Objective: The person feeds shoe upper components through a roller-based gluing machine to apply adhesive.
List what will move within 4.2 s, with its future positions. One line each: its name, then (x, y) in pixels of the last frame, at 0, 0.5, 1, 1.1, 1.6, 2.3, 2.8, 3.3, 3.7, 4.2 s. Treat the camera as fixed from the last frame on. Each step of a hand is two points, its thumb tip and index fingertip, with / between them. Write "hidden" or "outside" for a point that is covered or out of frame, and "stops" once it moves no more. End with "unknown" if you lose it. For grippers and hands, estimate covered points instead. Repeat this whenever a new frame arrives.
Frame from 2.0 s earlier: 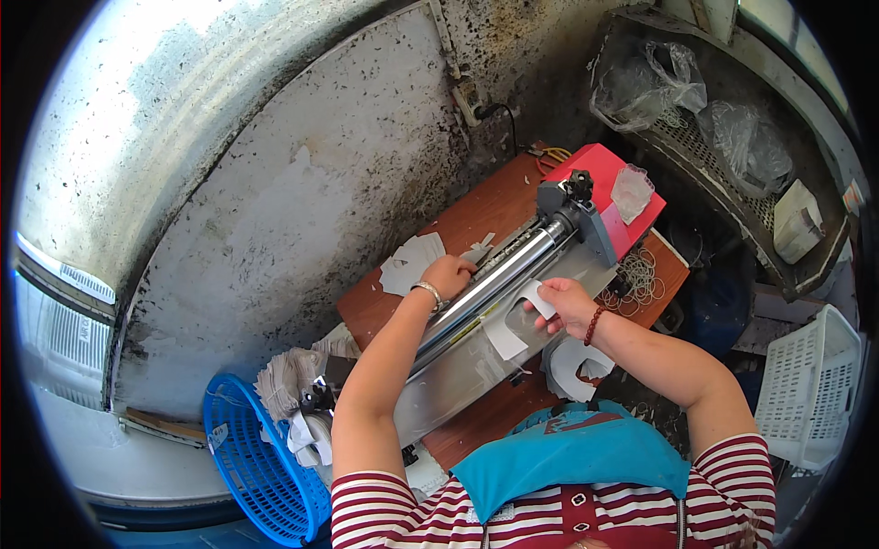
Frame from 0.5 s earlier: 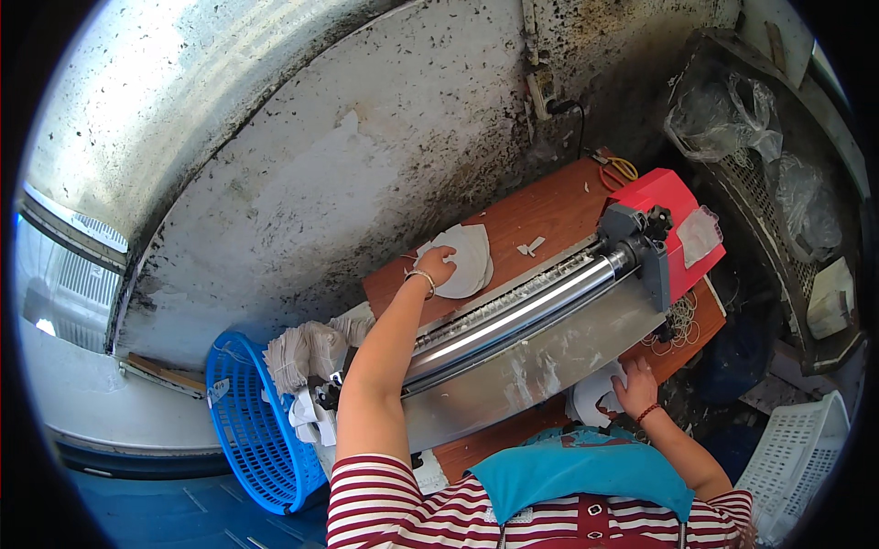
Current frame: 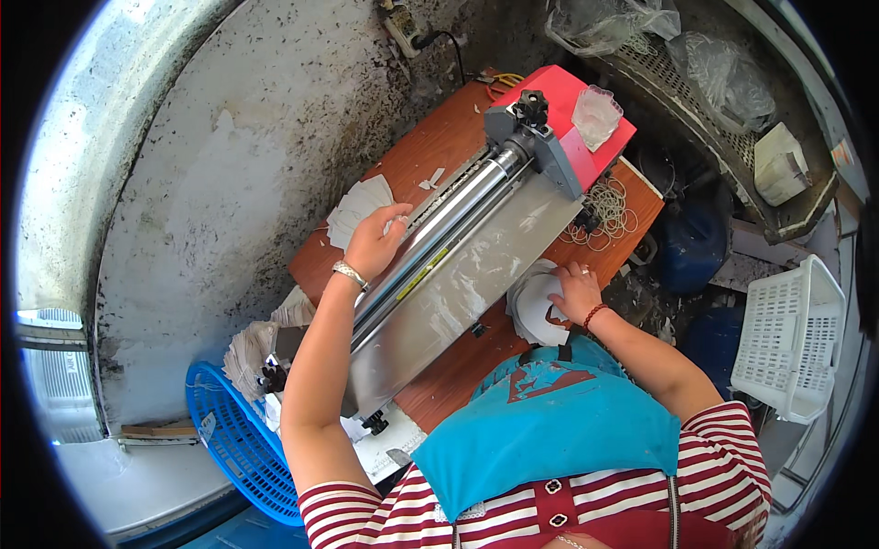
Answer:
bunch of white U-shaped shoe pieces: (538, 306) (540, 306) (536, 312) (521, 300) (509, 288) (505, 288) (504, 290) (507, 288) (508, 296) (541, 314)
thin stack of white U-shaped shoe pieces: hidden hidden hidden hidden hidden hidden hidden (444, 197) (401, 183) (381, 185)
left hand: (400, 222)/(406, 210) (446, 206)/(441, 204) (470, 179)/(463, 183) (474, 177)/(466, 180) (440, 194)/(437, 199) (393, 187)/(387, 173) (388, 199)/(402, 173) (426, 208)/(428, 206) (387, 189)/(386, 180) (367, 182)/(368, 175)
right hand: (555, 297)/(556, 272) (555, 298)/(558, 283) (555, 285)/(553, 273) (540, 264)/(538, 261) (499, 243)/(507, 257) (505, 241)/(515, 255) (504, 239)/(509, 248) (502, 225)/(508, 243) (500, 243)/(507, 249) (544, 295)/(541, 290)

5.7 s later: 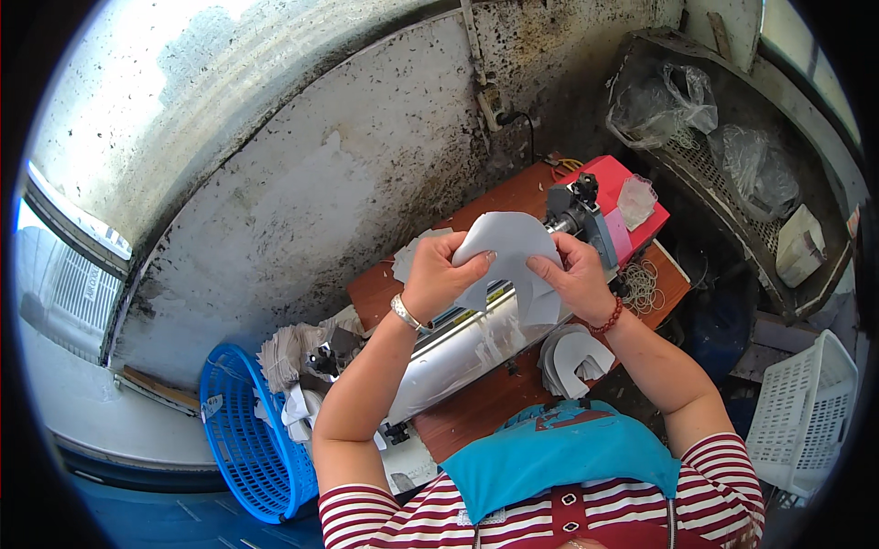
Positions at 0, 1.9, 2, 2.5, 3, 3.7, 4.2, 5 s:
thin stack of white U-shaped shoe pieces: (508, 257) (546, 260) (551, 274) (552, 273) (557, 316) (551, 328) (558, 331) (530, 316)
white U-shaped shoe piece: hidden hidden hidden hidden hidden (523, 300) (489, 242) (471, 207)
left hand: (492, 259)/(492, 252) (526, 307)/(534, 297) (529, 311)/(535, 300) (540, 327)/(540, 312) (495, 323)/(498, 313) (494, 257)/(494, 261) (478, 237)/(472, 238) (467, 232)/(475, 218)
right hand: (530, 263)/(529, 245) (565, 226)/(555, 236) (570, 227)/(557, 243) (576, 235)/(559, 254) (571, 277)/(562, 293) (548, 280)/(546, 294) (558, 283)/(557, 294) (538, 294)/(547, 289)

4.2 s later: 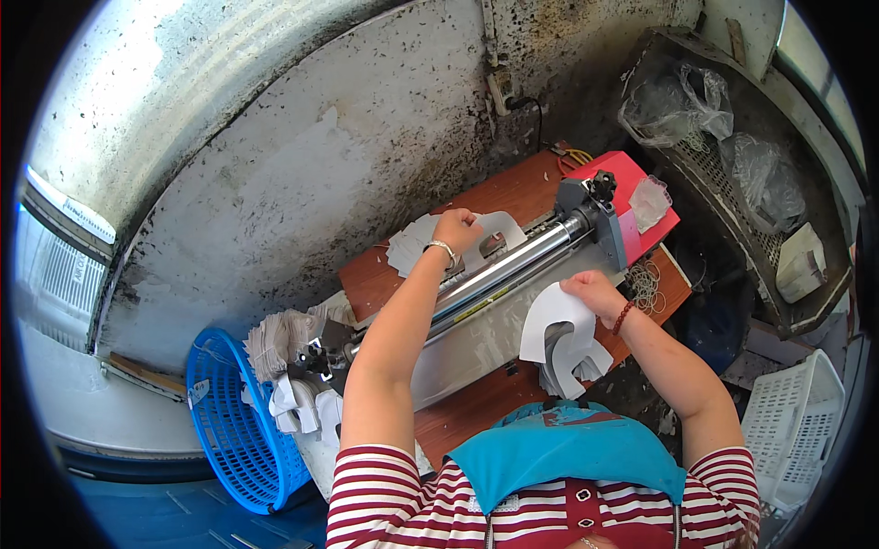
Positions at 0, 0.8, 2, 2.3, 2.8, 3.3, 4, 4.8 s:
thin stack of white U-shaped shoe pieces: (559, 331) (531, 314) (485, 229) (471, 229) (464, 228) (422, 242) hidden hidden
white U-shaped shoe piece: (492, 233) (477, 196) hidden hidden hidden hidden hidden hidden
bunch of white U-shaped shoe pieces: hidden hidden (568, 360) (568, 360) (575, 359) (545, 329) (551, 328) (551, 333)
left hand: (480, 227)/(474, 228) (470, 222)/(480, 208) (467, 219)/(469, 200) (455, 223)/(459, 197) (445, 222)/(449, 191) (480, 251)/(485, 251) (468, 224)/(481, 205) (482, 244)/(479, 241)
right hand: (563, 283)/(561, 293) (543, 293)/(553, 289) (587, 354)/(591, 334) (586, 357)/(591, 337) (585, 360)/(585, 349) (544, 306)/(548, 313) (550, 288)/(556, 300) (548, 290)/(552, 299)

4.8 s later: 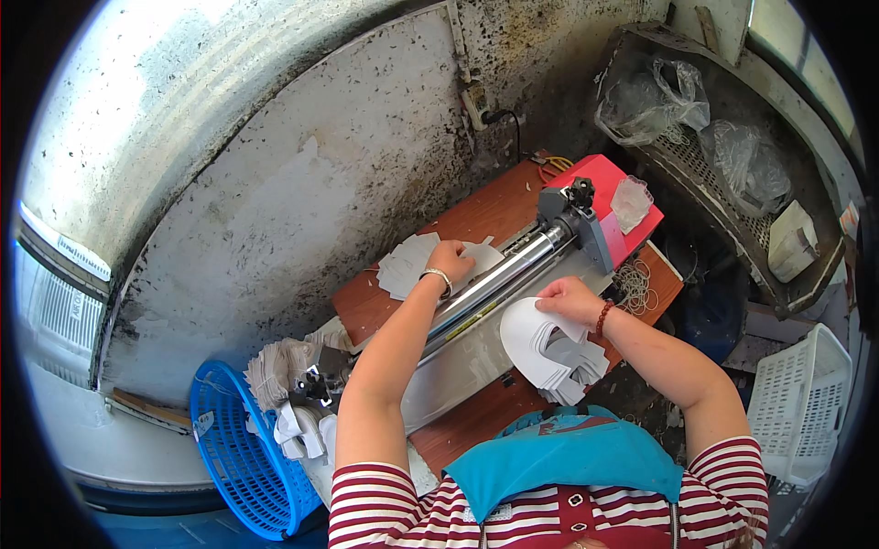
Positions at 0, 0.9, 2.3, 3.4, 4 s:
left hand: (468, 261)/(465, 258) (483, 268)/(478, 270) (449, 242)/(451, 232) (450, 244)/(458, 220) (453, 250)/(455, 226)

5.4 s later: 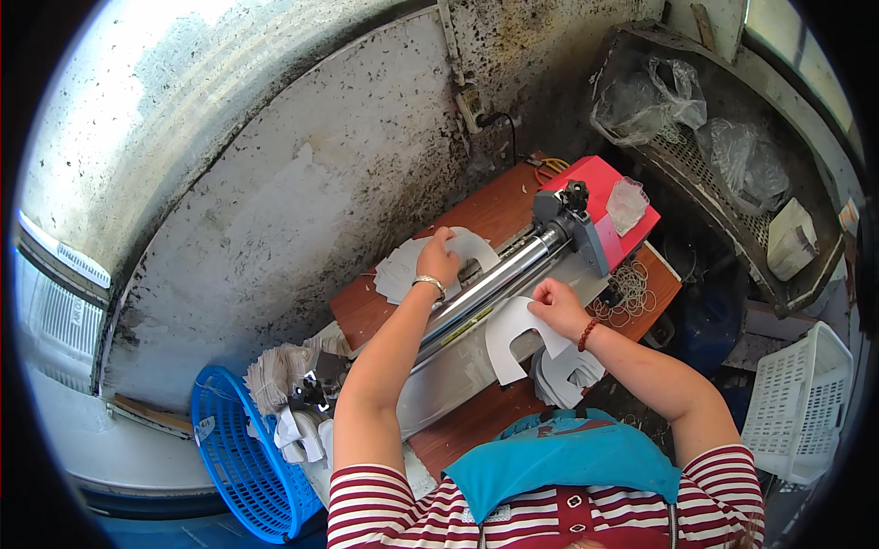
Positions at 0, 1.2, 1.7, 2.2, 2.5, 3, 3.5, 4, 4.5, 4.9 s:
fanned stack of white shoe pieces: (398, 270) (418, 246) (416, 231) (401, 236) (405, 226) (422, 208) (415, 232) (418, 227) (386, 240) (417, 267)
left hand: (456, 254)/(460, 234) (399, 238)/(398, 228) (399, 233)/(398, 231) (387, 240)/(384, 239) (391, 232)/(388, 233) (396, 210)/(398, 206) (397, 235)/(397, 225) (388, 227)/(387, 217) (395, 261)/(400, 253) (398, 278)/(413, 262)
right hand: (533, 303)/(539, 299) (587, 360)/(594, 356) (585, 362)/(589, 360) (586, 365)/(591, 363) (582, 367)/(586, 365) (466, 292)/(447, 274) (473, 287)/(467, 250) (486, 303)/(484, 281) (569, 348)/(564, 343) (580, 372)/(578, 369)

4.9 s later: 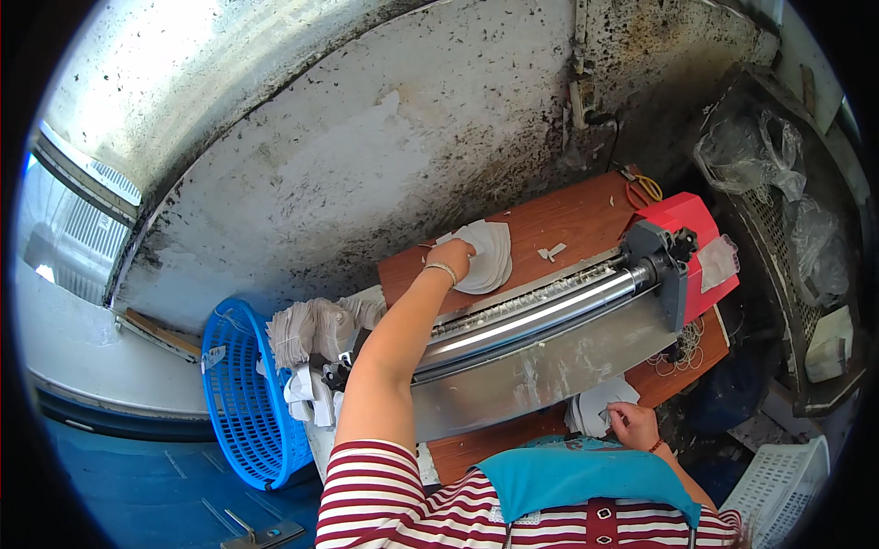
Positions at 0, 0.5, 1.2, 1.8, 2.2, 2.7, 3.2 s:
left hand: (455, 261)/(474, 246) (472, 278)/(479, 274) (444, 219)/(441, 215) (468, 273)/(473, 272) (469, 270)/(467, 270) (465, 274)/(461, 270) (476, 285)/(470, 275)
right hand: (613, 413)/(612, 409) (620, 433)/(618, 430) (621, 431)/(619, 428) (625, 425)/(624, 422) (615, 402)/(624, 381) stops

